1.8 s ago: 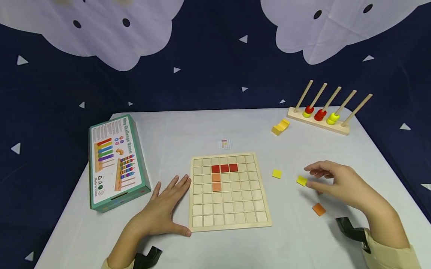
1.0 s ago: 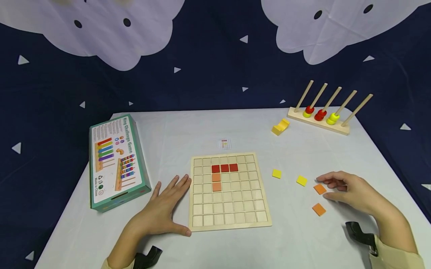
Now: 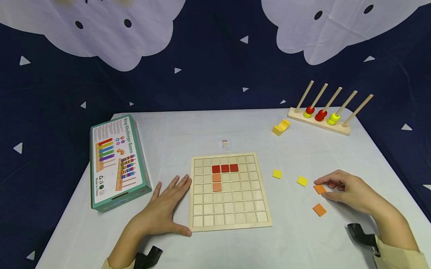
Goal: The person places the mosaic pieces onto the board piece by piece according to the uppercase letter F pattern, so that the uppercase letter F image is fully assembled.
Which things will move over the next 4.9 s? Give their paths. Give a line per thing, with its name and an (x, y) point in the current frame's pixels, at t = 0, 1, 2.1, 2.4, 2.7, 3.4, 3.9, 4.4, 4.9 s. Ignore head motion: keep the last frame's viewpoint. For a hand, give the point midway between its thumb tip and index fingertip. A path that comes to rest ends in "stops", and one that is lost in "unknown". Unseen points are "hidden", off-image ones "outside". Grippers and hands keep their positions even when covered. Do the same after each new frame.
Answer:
orange square mosaic tile: (320, 189) (319, 189) (308, 179) (293, 176) (278, 176) (245, 180) (229, 187) (220, 194) (218, 196)
right hand: (320, 190) (319, 191) (307, 181) (293, 179) (279, 179) (245, 182) (229, 190) (219, 197) (218, 198)

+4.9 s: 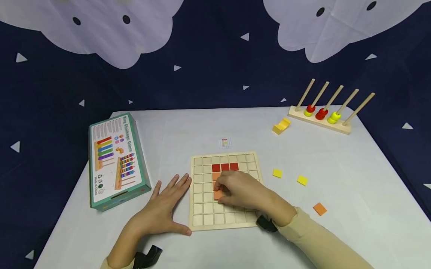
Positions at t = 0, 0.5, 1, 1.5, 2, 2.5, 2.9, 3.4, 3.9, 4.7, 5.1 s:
orange square mosaic tile: (320, 209) (320, 209) (320, 209) (320, 209) (320, 209) (320, 209) (320, 209) (320, 209) (312, 205) (271, 200) (243, 200)
right hand: (218, 197) (218, 199) (223, 196) (264, 188) (308, 195) (320, 207) (320, 210) (318, 210) (311, 209) (272, 202) (243, 203)

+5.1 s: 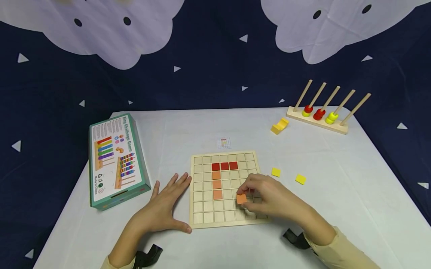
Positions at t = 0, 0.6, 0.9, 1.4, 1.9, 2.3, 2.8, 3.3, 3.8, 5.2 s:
orange square mosaic tile: (242, 199) (222, 202) stops
yellow square mosaic tile: (275, 173) (275, 173) (275, 173) (275, 173) (275, 173) (275, 173) (275, 173) (275, 173) (276, 172) (260, 170)
right hand: (242, 201) (221, 205) (219, 207) (220, 208) (220, 207) (219, 208) (239, 192) (275, 173) (278, 172) (264, 171)

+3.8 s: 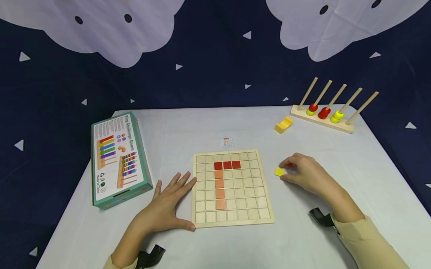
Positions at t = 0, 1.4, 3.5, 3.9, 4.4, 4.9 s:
yellow square mosaic tile: (279, 172) (263, 170) (229, 181) stops
right hand: (282, 172) (267, 171) (232, 183) (242, 179) (279, 171) (300, 176)

